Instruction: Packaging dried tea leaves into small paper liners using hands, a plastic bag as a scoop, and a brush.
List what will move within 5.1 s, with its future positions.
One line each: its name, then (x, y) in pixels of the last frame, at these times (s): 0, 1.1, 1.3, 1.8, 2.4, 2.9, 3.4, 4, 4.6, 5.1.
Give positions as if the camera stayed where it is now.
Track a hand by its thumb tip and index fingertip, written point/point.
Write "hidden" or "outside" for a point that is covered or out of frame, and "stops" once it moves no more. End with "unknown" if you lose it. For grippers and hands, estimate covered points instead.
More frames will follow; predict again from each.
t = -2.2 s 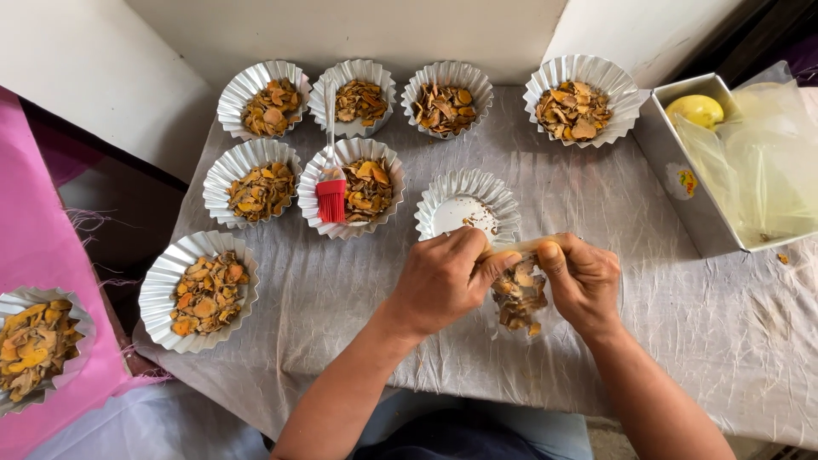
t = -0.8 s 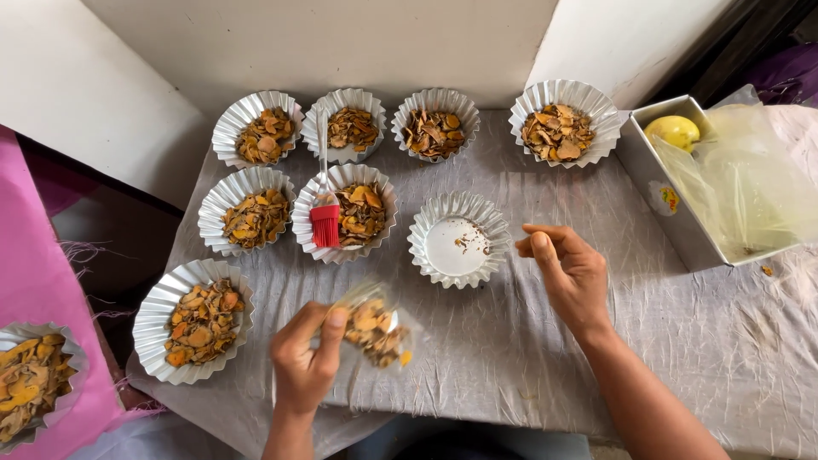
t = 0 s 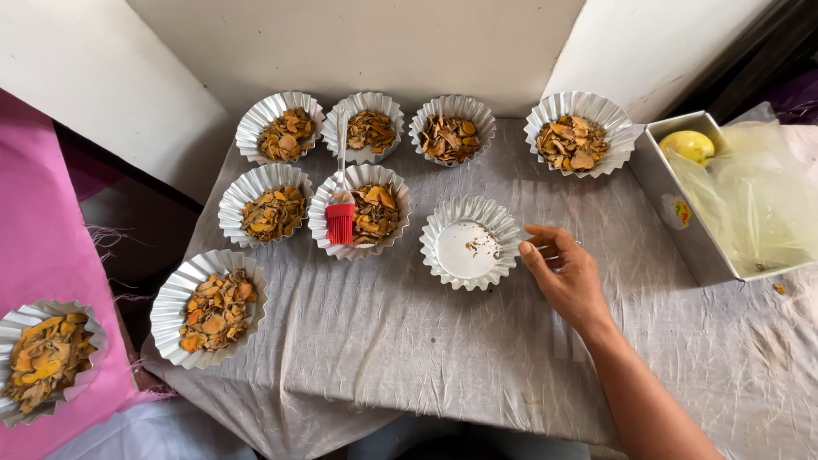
shallow fluted silver liner: (470, 243) (509, 246) (581, 247) (592, 222) stops
deep fluted silver liner: (359, 212) (359, 212) (359, 212) (366, 213) (442, 237) (490, 225) stops
red silicone brush with clear handle: (341, 183) (341, 183) (341, 183) (345, 179) (395, 223) (433, 221) (461, 240) (408, 222) (442, 240) (388, 218)
right hand: (522, 246)/(529, 230) (553, 241)/(554, 239) (626, 217)/(626, 213) (579, 238)/(596, 210) (541, 276)/(546, 254) (558, 269)/(560, 252) (536, 248)/(535, 234) (507, 222)/(502, 221) (512, 213)/(508, 210) (503, 214)/(498, 199)

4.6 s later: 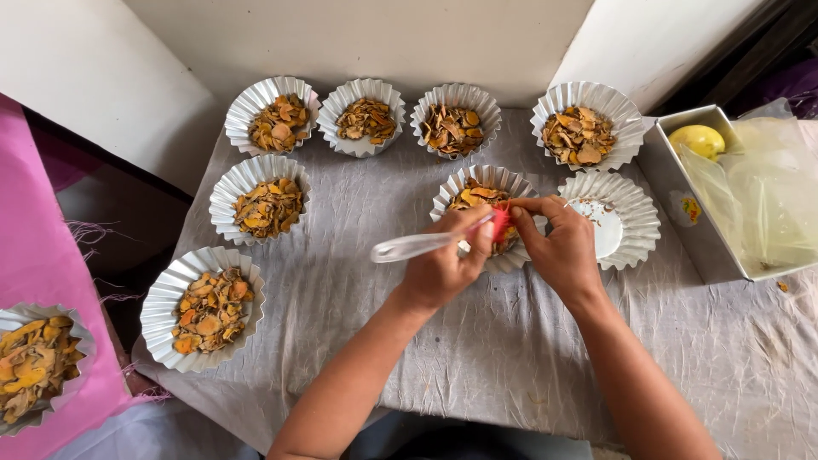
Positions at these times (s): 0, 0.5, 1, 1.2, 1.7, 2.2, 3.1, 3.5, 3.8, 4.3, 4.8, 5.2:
red silicone brush with clear handle: (442, 239) (386, 216) (392, 223) (423, 240) (387, 224) (382, 228) (392, 220) (427, 233) (393, 224) stops
left hand: (495, 230)/(494, 211) (428, 197)/(425, 183) (437, 201)/(434, 184) (468, 219)/(466, 200) (427, 199)/(426, 181) (423, 200)/(422, 183) (435, 205)/(435, 188) (465, 222)/(466, 205) (438, 205)/(439, 189) (440, 206)/(440, 190) (437, 213)/(436, 194) (438, 206)/(437, 191)
right hand: (513, 211)/(509, 207) (503, 211)/(498, 196) (483, 204)/(480, 200) (492, 200)/(481, 195) (529, 221)/(529, 200) (474, 208)/(468, 201) (484, 215)/(481, 212) (512, 204)/(508, 198) (593, 217)/(595, 202) (487, 228)/(493, 224) (555, 215)/(554, 205) (493, 215)/(492, 208)

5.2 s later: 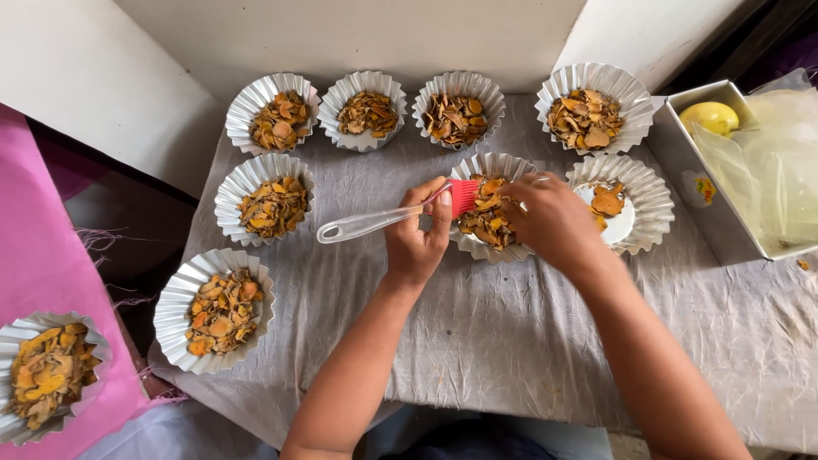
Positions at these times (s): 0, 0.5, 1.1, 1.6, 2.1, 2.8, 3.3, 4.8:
red silicone brush with clear handle: (401, 215) (426, 221) (410, 216) (423, 218) (414, 216) (409, 215) (410, 217) (415, 226)
left hand: (446, 196)/(444, 180) (472, 204)/(471, 188) (456, 200)/(454, 184) (467, 206)/(466, 192) (460, 202)/(458, 186) (456, 205)/(455, 187) (459, 201)/(456, 185) (464, 212)/(463, 195)
right hand: (503, 202)/(501, 195) (498, 188)/(493, 178) (520, 213)/(516, 212) (518, 204)/(516, 190) (501, 231)/(495, 216) (601, 192)/(601, 185) (484, 226)/(493, 222) (505, 206)/(502, 200)

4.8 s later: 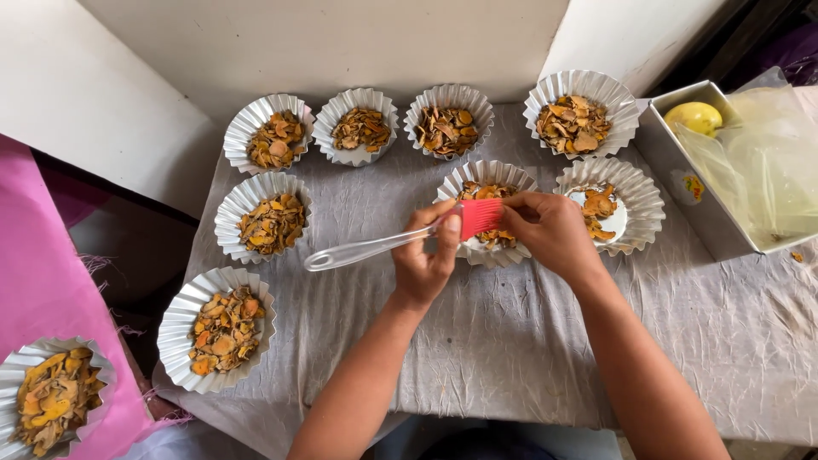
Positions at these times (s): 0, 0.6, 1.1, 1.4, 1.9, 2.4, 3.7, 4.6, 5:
red silicone brush with clear handle: (409, 236) (400, 229) (405, 229) (404, 228) (397, 222) (393, 220) (397, 223) (402, 224) (415, 221)
left hand: (456, 220)/(454, 204) (446, 211)/(443, 196) (450, 214)/(447, 198) (448, 212)/(446, 199) (443, 210)/(442, 197) (438, 205)/(436, 192) (441, 206)/(438, 191) (448, 209)/(443, 194) (455, 213)/(452, 201)
right hand: (497, 212)/(493, 207) (520, 229)/(522, 215) (505, 234)/(508, 224) (509, 223)/(507, 227) (535, 208)/(539, 200) (525, 198)/(529, 186) (521, 209)/(517, 195) (486, 224)/(489, 218) (492, 208)/(497, 196)

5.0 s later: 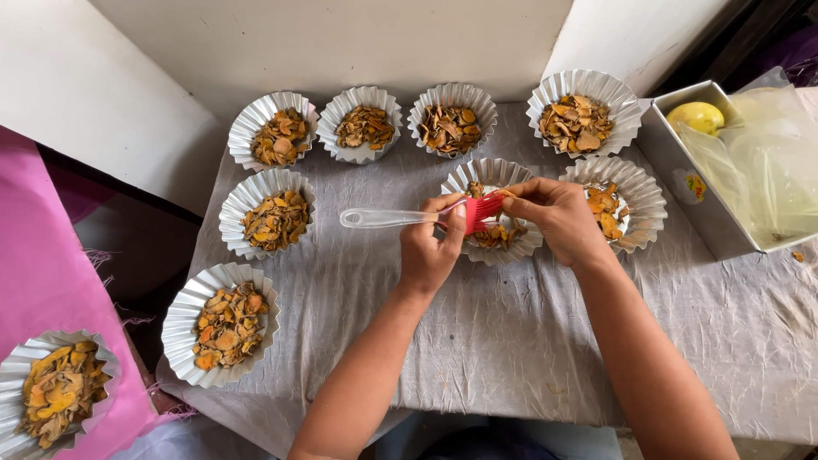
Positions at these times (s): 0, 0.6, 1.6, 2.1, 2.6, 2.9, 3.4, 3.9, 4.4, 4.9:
red silicone brush with clear handle: (423, 216) (406, 214) (399, 214) (398, 216) (396, 213) (400, 213) (411, 215) (458, 225) (409, 220) (413, 208)
left hand: (463, 209)/(460, 197) (448, 205)/(446, 190) (441, 196)/(437, 183) (444, 199)/(442, 186) (439, 196)/(436, 183) (444, 196)/(440, 183) (455, 202)/(453, 190) (495, 226)/(494, 208) (454, 202)/(449, 185) (455, 200)/(452, 189)
right hand: (500, 205)/(505, 193) (585, 204)/(599, 174) (485, 222)/(483, 217) (536, 199)/(537, 181) (475, 232)/(473, 209) (493, 215)/(488, 213) (531, 187)/(532, 173) (580, 199)/(578, 182) (489, 226)/(485, 215) (492, 219)/(494, 199)

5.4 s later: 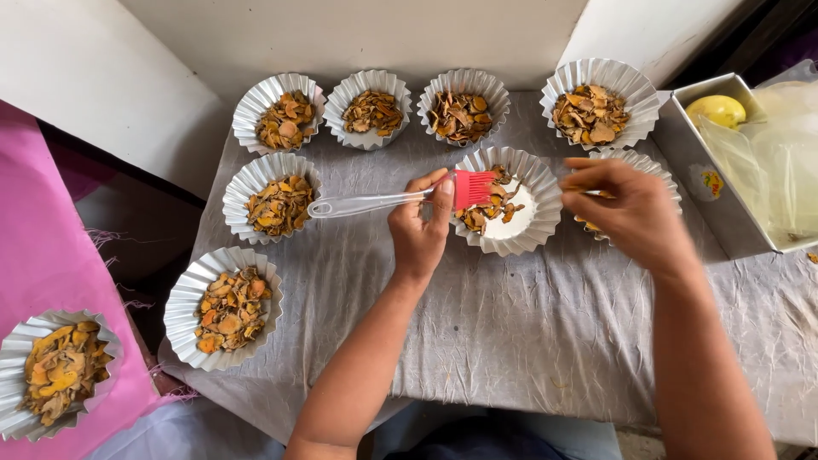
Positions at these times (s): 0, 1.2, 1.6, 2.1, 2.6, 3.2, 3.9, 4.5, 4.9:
red silicone brush with clear handle: (405, 198) (407, 200) (410, 208) (413, 205) (400, 201) (423, 203) (415, 206) (400, 198) (400, 199)
left hand: (447, 188)/(445, 173) (452, 186)/(450, 173) (456, 190)/(455, 175) (458, 195)/(455, 178) (443, 183)/(439, 170) (467, 192)/(464, 181) (457, 193)/(455, 175) (440, 180)/(434, 164) (440, 180)/(435, 165)
right hand: (566, 202)/(567, 185) (494, 208)/(494, 194) (522, 182)/(518, 172) (607, 194)/(614, 177) (470, 220)/(485, 193) (509, 190)/(511, 181) (583, 186)/(585, 170) (502, 218)/(488, 203) (496, 216)/(493, 207)

